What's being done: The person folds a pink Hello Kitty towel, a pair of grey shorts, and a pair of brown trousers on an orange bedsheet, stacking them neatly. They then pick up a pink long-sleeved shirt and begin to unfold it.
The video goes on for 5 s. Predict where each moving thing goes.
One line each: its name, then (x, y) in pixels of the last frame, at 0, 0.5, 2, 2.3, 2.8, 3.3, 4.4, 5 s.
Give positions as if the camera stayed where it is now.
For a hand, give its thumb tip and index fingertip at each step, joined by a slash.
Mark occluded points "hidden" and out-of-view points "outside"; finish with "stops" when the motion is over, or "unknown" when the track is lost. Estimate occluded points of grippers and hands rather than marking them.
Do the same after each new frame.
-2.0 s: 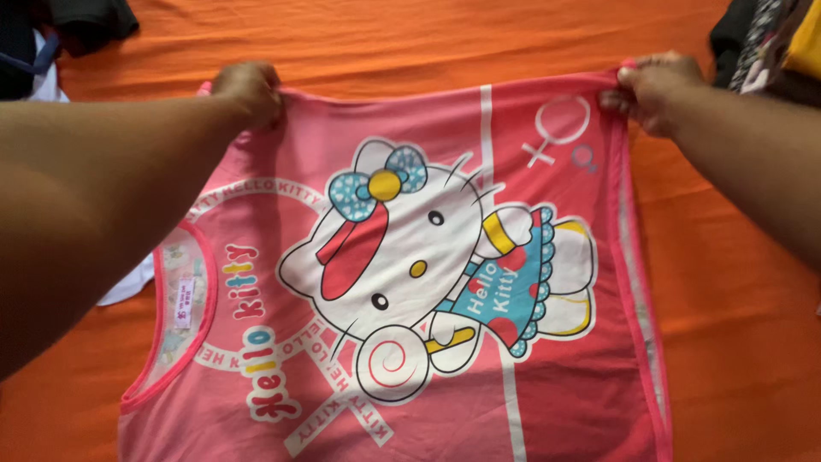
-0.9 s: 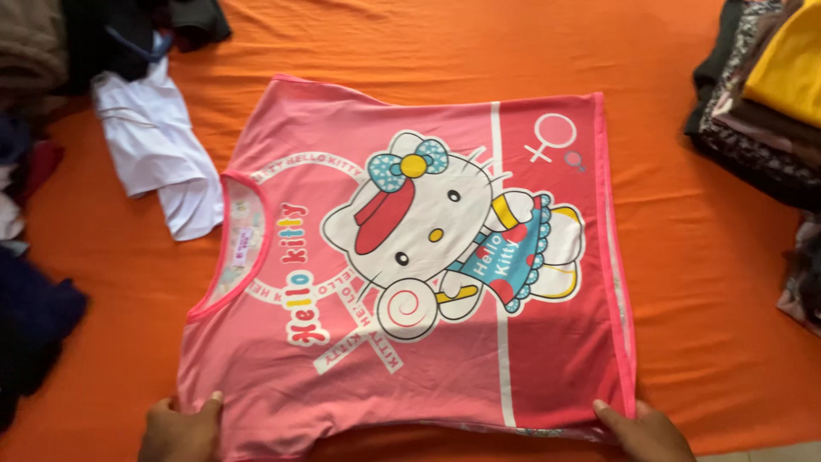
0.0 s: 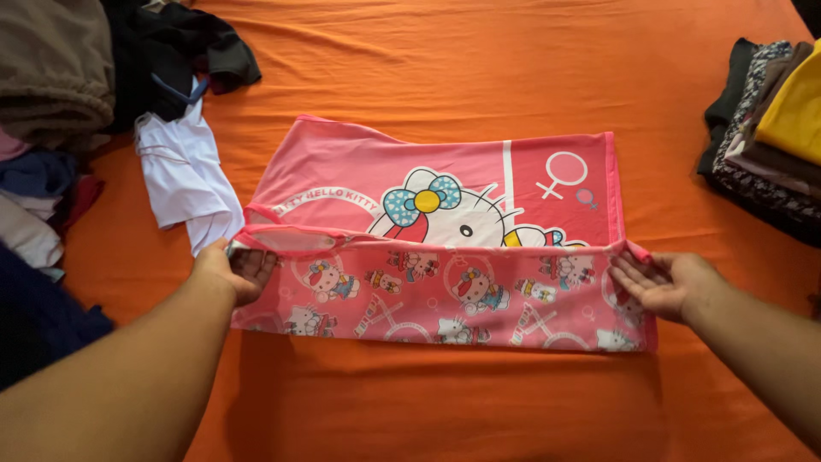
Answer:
pink Hello Kitty shirt: (443, 250) (440, 240) (464, 290) (468, 289) (467, 282) (459, 310) (465, 340) (474, 316)
left hand: (224, 239)/(242, 238) (249, 298)/(205, 293) (289, 206)/(290, 188) (325, 183)/(328, 154) (293, 200)/(283, 189) (258, 295)/(252, 282) (453, 304)/(439, 257) (264, 305)/(241, 278)
right hand: (657, 260)/(640, 252) (623, 289)/(649, 309) (602, 195)/(603, 167) (575, 181)/(564, 148) (601, 183)/(607, 171) (668, 258)/(672, 245) (453, 301)/(455, 264) (647, 254)/(663, 220)

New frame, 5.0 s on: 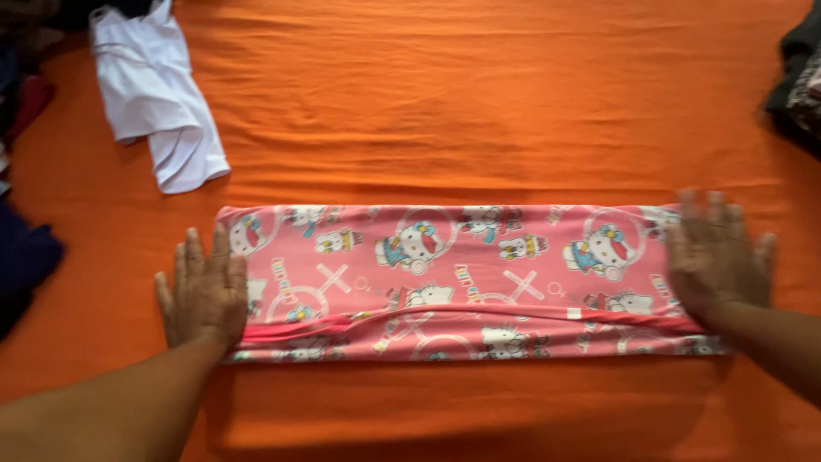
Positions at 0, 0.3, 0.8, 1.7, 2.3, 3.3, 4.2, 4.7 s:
pink Hello Kitty shirt: (468, 282) (467, 286) (458, 280) (534, 275) (544, 284) (552, 272) (502, 294) (584, 307)
left hand: (243, 256)/(219, 225) (214, 272)/(193, 273) (252, 314)/(227, 301) (421, 264)/(407, 208) (419, 270)/(412, 219) (435, 291)/(431, 240) (374, 261)/(382, 228) (549, 295)/(561, 227)
right hand: (666, 227)/(689, 191) (588, 177)/(596, 141) (289, 284)/(312, 257) (460, 257)/(451, 240) (401, 261)/(414, 213) (434, 262)/(445, 210) (378, 231)/(352, 238) (616, 258)/(557, 254)

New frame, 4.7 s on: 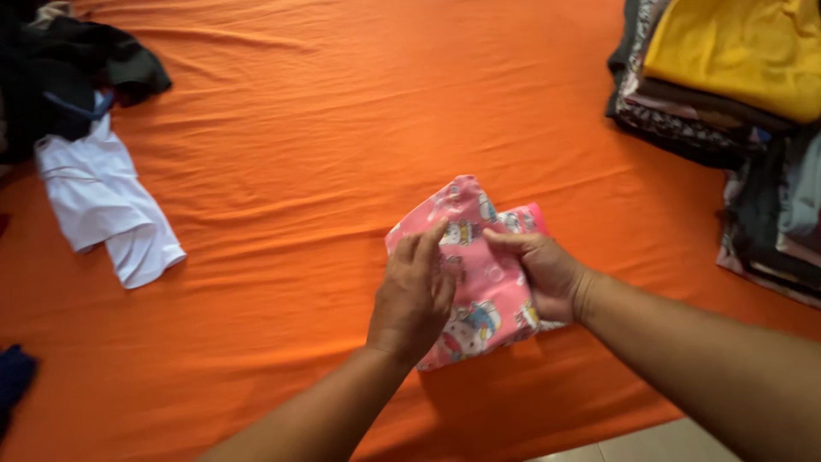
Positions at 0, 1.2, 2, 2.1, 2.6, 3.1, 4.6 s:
pink Hello Kitty shirt: (477, 276) (493, 274) (487, 280) (475, 278) (493, 230) (618, 175) (746, 21)
left hand: (450, 275)/(443, 218) (476, 266)/(476, 224) (458, 237)/(452, 242) (443, 229)/(445, 239) (422, 176)/(446, 192) (542, 129)/(547, 119) (659, 49)/(643, 33)
right hand: (485, 230)/(450, 240) (518, 244)/(519, 203) (520, 293)/(517, 303) (524, 284)/(509, 285) (578, 199)/(532, 214) (723, 138)/(663, 162) (787, 48)/(801, 40)

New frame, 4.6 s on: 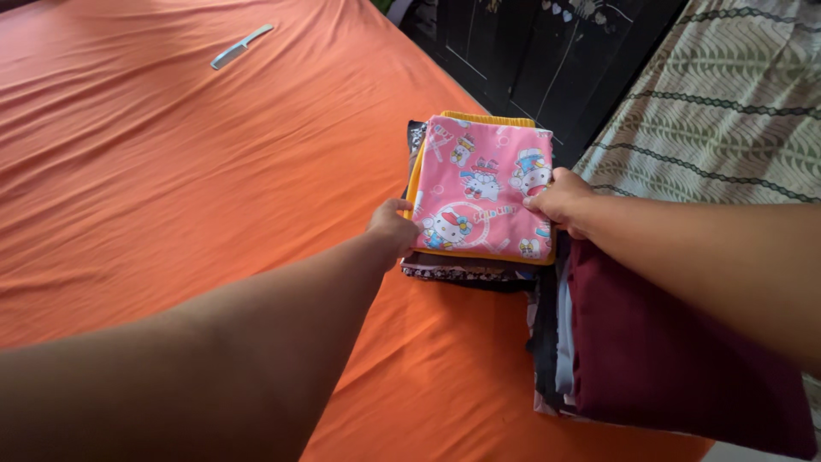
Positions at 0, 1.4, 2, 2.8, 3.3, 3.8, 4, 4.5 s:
left hand: (422, 228)/(409, 208) outside outside unknown
right hand: (524, 203)/(535, 188) outside outside outside outside outside outside outside

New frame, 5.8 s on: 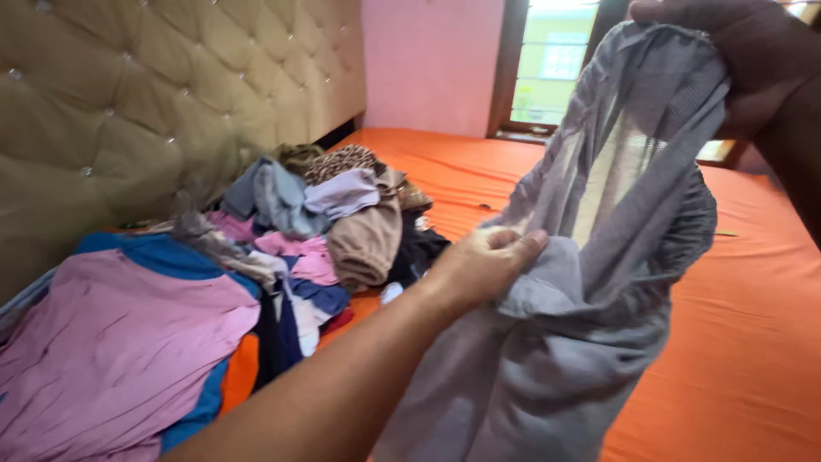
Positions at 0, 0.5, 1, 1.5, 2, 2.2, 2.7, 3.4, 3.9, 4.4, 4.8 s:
grey shorts: (584, 289) outside (642, 370) (620, 372) (624, 363) (637, 351) (689, 365) (806, 428) (758, 406) (756, 432) (770, 459)
left hand: (533, 238)/(520, 252) (676, 338)/(705, 359) (498, 233)/(510, 223) (436, 200)/(444, 178) (455, 233)/(478, 205) (461, 202)/(481, 197) (487, 203)/(508, 199) (588, 176)/(594, 177) (561, 225)/(561, 230) (575, 264)/(563, 265) (611, 272)/(616, 267)
right hand: (647, 7)/(638, 25) outside outside (806, 278)/(746, 267) (799, 273)/(813, 278) outside outside outside outside outside outside

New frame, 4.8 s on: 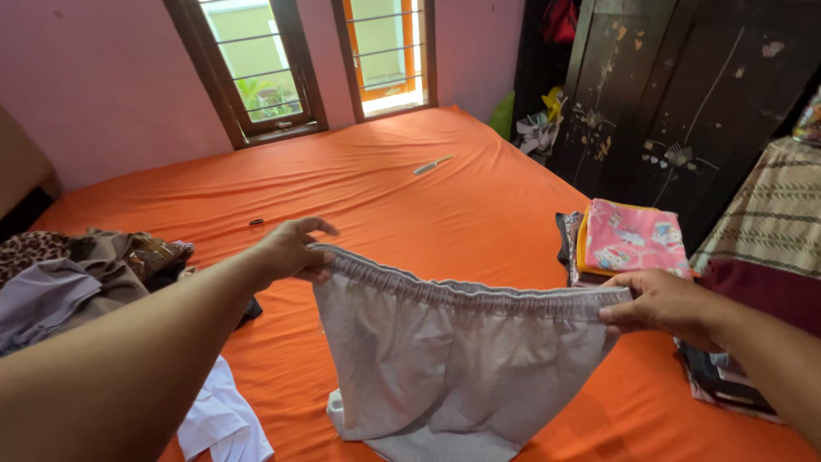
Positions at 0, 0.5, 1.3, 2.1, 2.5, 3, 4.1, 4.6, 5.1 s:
grey shorts: (455, 366) (577, 265) (471, 409) (455, 433) (469, 423) (465, 423) (465, 430) (466, 443) (460, 443)
left hand: (330, 254)/(334, 246) (412, 145)/(419, 146) (320, 341)/(327, 334) (356, 452)/(340, 435) (320, 375)/(288, 385) (300, 373)/(277, 368) outside outside outside
right hand: (598, 305)/(592, 294) (752, 172)/(737, 183) outside (561, 371)/(563, 370) (505, 322)/(500, 310) (497, 309)/(498, 304) (589, 375)/(595, 368) (605, 424)/(610, 429) (618, 432)/(620, 435)

